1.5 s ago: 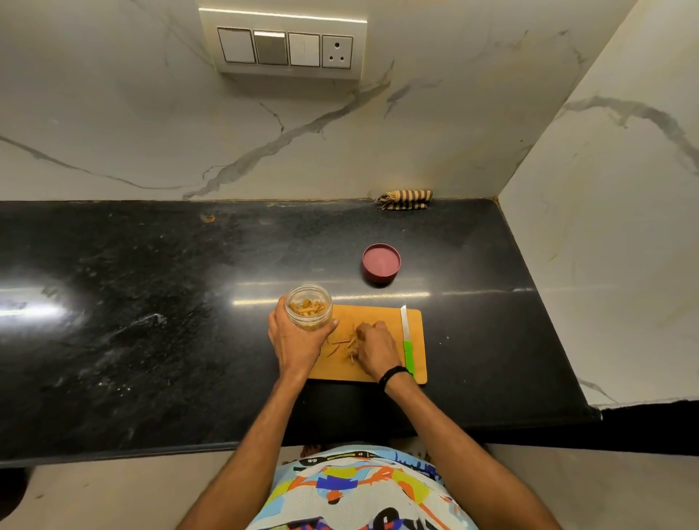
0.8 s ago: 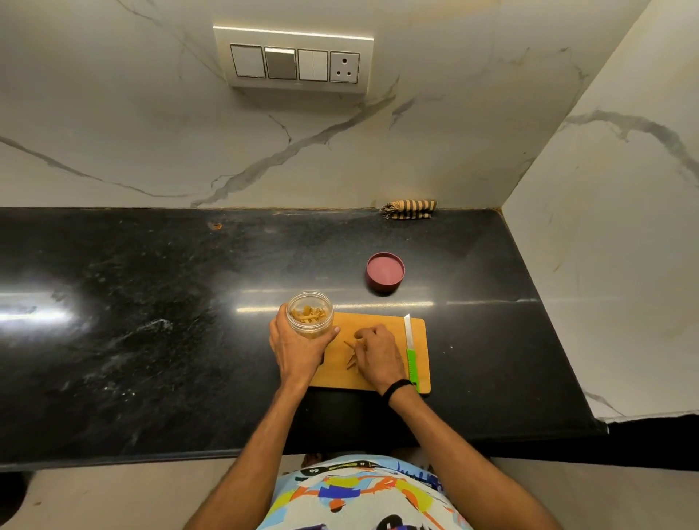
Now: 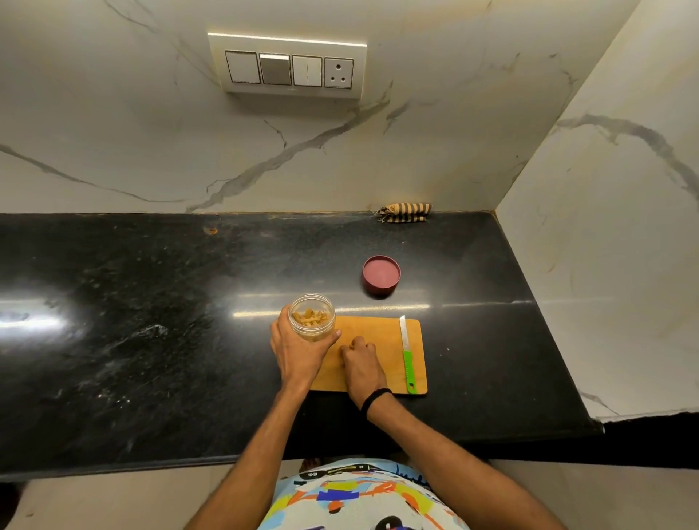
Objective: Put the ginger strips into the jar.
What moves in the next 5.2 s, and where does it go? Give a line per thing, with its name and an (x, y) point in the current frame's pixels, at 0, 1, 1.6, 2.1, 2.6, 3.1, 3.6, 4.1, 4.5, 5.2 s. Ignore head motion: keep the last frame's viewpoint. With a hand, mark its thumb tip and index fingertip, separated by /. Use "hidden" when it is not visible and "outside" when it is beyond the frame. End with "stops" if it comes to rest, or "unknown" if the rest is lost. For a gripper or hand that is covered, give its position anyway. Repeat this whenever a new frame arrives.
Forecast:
clear glass jar: (311, 319) (329, 319) (325, 322) (320, 320) (322, 317) (331, 317) (323, 303) (319, 301) (328, 298) (338, 300)
maroon jar lid: (381, 274) (381, 274) (381, 274) (381, 274) (381, 274) (381, 274) (373, 276) (358, 291) (349, 286) (358, 295)
bunch of ginger strips: (348, 351) (337, 316) (325, 321) (319, 320) (321, 317) (331, 319) (321, 305) (316, 303) (325, 298) hidden
left hand: (340, 333)/(288, 306) (350, 341)/(309, 298) (348, 341)/(303, 304) (344, 339)/(298, 304) (344, 338)/(300, 300) (352, 340)/(311, 300) (342, 328)/(305, 286) (337, 325)/(303, 285) (348, 318)/(316, 279) (356, 323)/(342, 278)
right hand: (344, 358)/(345, 349) (347, 297)/(343, 296) (362, 349)/(365, 347) (357, 352)/(360, 347) (360, 338)/(363, 335) (375, 293)/(371, 293) (363, 288)/(381, 259) (348, 305)/(367, 298) (354, 287)/(358, 293) (352, 296)/(367, 274)

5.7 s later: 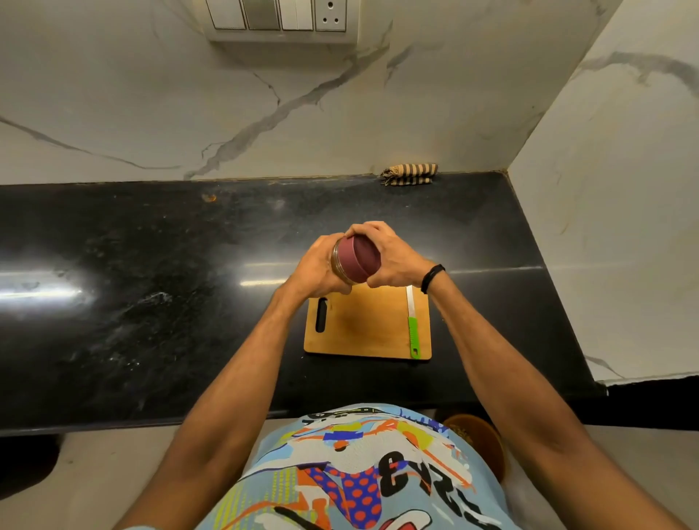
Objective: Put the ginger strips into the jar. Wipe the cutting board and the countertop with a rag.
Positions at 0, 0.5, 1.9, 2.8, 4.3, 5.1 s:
clear glass jar: (339, 262) (336, 253) (331, 243) (330, 246) (371, 244) (371, 244)
maroon jar lid: (358, 258) (356, 248) (350, 236) (347, 238) (372, 223) (372, 223)
wooden cutting board: (368, 321) (368, 321) (368, 321) (368, 321) (366, 323) (435, 391)
green-handled knife: (413, 320) (413, 320) (413, 320) (413, 320) (416, 318) (463, 399)
left hand: (353, 292)/(348, 238) (348, 282)/(346, 231) (340, 271)/(342, 222) (341, 271)/(342, 224) (323, 309)/(311, 324) (402, 347)/(394, 342)
right hand: (364, 285)/(353, 235) (348, 258)/(361, 230) (342, 253)/(357, 212) (337, 244)/(353, 215) (409, 318)/(424, 316) (464, 406)/(465, 406)

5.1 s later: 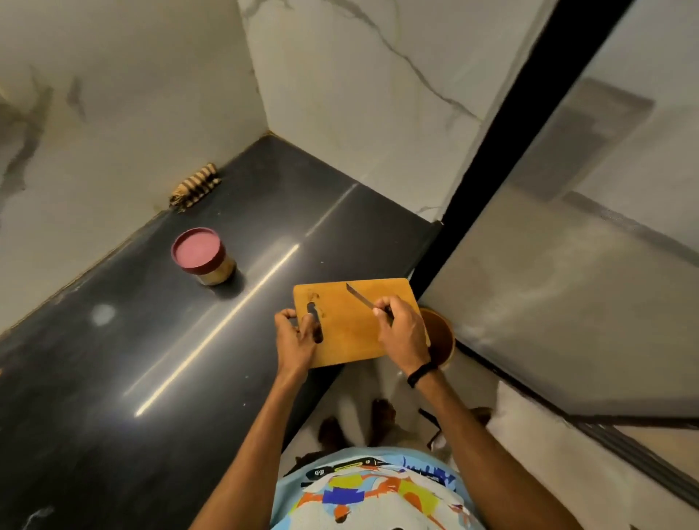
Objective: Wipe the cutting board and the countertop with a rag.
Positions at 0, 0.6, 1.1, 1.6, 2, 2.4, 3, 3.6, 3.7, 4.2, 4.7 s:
wooden cutting board: (356, 321) (457, 334) (455, 321) (456, 305) (441, 289) (375, 296) (278, 321) (273, 322) (274, 321) (265, 322) (263, 322)
green-handled knife: (374, 307) (454, 327) (455, 316) (458, 326) (462, 313) (432, 269) (299, 250) (296, 240) stops
striped rag: (194, 187) (194, 187) (194, 187) (194, 187) (194, 187) (194, 187) (194, 187) (194, 187) (194, 187) (198, 192) (224, 324)
left hand: (308, 316)/(300, 319) (415, 320)/(405, 321) (426, 311)/(416, 312) (425, 298)/(416, 301) (399, 290)/(393, 292) (321, 312)/(314, 317) (234, 359)/(229, 368) (230, 356)/(224, 367) (228, 355)/(226, 367) (208, 346)/(225, 359) (198, 340)/(222, 357)
right hand: (378, 311)/(379, 310) (449, 333)/(448, 332) (450, 324)/(447, 323) (452, 329)/(448, 330) (456, 322)/(452, 324) (433, 276)/(430, 275) (307, 252)/(306, 255) (271, 221)/(275, 218) (241, 205)/(243, 200) (214, 191)/(214, 187) (225, 318)/(227, 319)

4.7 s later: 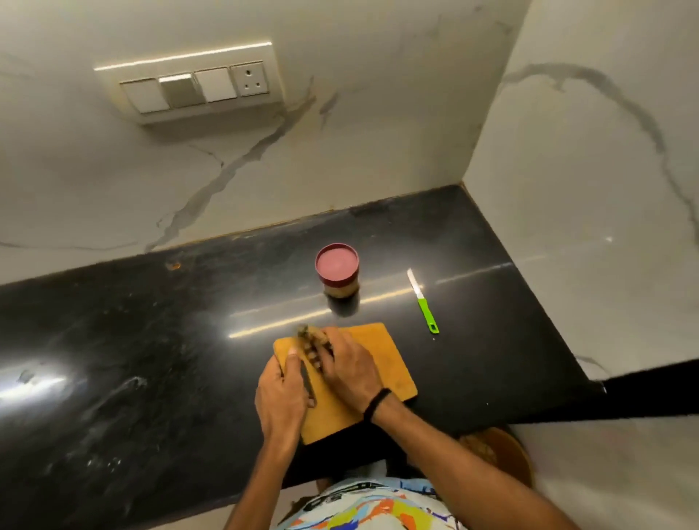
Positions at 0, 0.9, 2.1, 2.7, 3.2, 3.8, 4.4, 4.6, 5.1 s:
wooden cutting board: (344, 378) (337, 380) (327, 394) (329, 390) (332, 390) (328, 394) (326, 400) stops
striped rag: (316, 345) (317, 386) (348, 328) (304, 368) (306, 396) (338, 370) (365, 324) (335, 331) (376, 325)
left hand: (288, 350)/(297, 376) (286, 356)/(291, 384) (283, 366)/(290, 392) (277, 373)/(283, 395) (283, 367)/(289, 387) (282, 375)/(286, 395) (265, 374)/(283, 398) (259, 375)/(285, 395) (259, 375)/(283, 396)
right hand: (318, 344)/(321, 343) (321, 394)/(322, 385) (339, 330)/(337, 335) (301, 367)/(298, 355) (301, 404)/(311, 404) (334, 371)/(343, 373) (361, 327)/(368, 329) (326, 331)/(339, 347) (375, 323)/(384, 333)

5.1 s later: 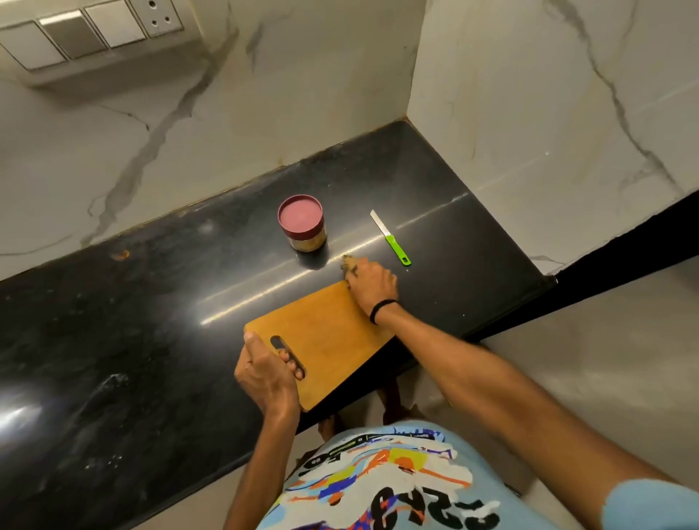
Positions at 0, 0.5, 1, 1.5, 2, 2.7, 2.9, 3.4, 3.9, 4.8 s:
wooden cutting board: (318, 343) (318, 341) (316, 340) (315, 345) (289, 336) (225, 292) stops
green-handled knife: (390, 238) (390, 238) (390, 238) (390, 238) (390, 238) (390, 238) (390, 238) (390, 238) (377, 248) (234, 287)
striped rag: (352, 268) (378, 285) (369, 288) (346, 275) (361, 300) (370, 323) (371, 323) (400, 289) (407, 278) (270, 354)
left hand: (249, 332)/(278, 346) (248, 336)/(275, 349) (245, 337)/(273, 349) (248, 342)/(277, 354) (224, 338)/(246, 356) (155, 287)/(171, 304) (164, 290)/(167, 318) (358, 241)/(354, 261) (385, 252)/(376, 257) (237, 307)/(233, 304)
right hand: (350, 265)/(360, 274) (374, 286)/(388, 290) (366, 291)/(374, 290) (343, 277)/(345, 273) (357, 282)/(365, 298) (369, 300)/(370, 307) (371, 302)/(372, 308) (401, 269)/(401, 275) (410, 262)/(408, 266) (243, 377)/(266, 348)

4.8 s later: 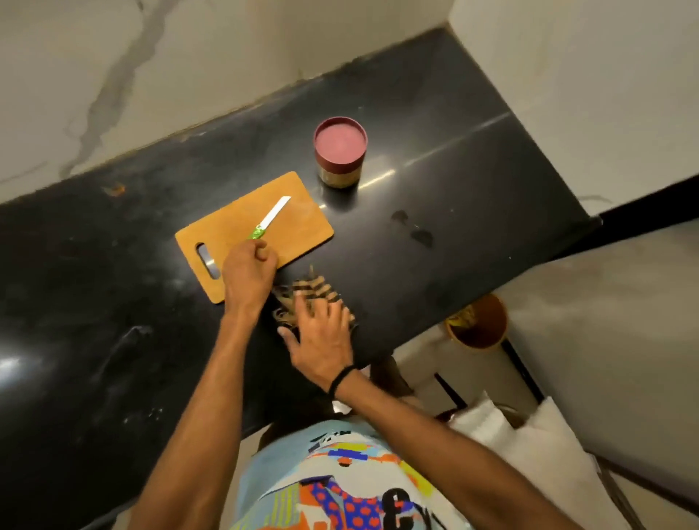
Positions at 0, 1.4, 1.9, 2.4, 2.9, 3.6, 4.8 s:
clear glass jar: (340, 172) (340, 172) (340, 172) (340, 172) (340, 172) (340, 172) (303, 149)
maroon jar lid: (340, 144) (340, 144) (340, 144) (340, 144) (340, 144) (340, 144) (292, 122)
green-handled knife: (261, 228) (305, 215) stops
striped rag: (312, 302) (422, 192) (458, 212) (540, 187) (542, 182) (421, 215) (352, 152)
left hand: (270, 252)/(263, 248) (384, 208)/(389, 186) (406, 214)/(415, 190) (427, 212)/(434, 187) (405, 195)/(406, 172) (394, 158)/(344, 115) (332, 138)/(282, 92)
right hand: (287, 327)/(307, 296) (414, 194)/(414, 184) (451, 208)/(444, 212) (532, 185)/(529, 185) (531, 181)/(530, 172) (400, 235)/(414, 215) (342, 173)/(338, 149)

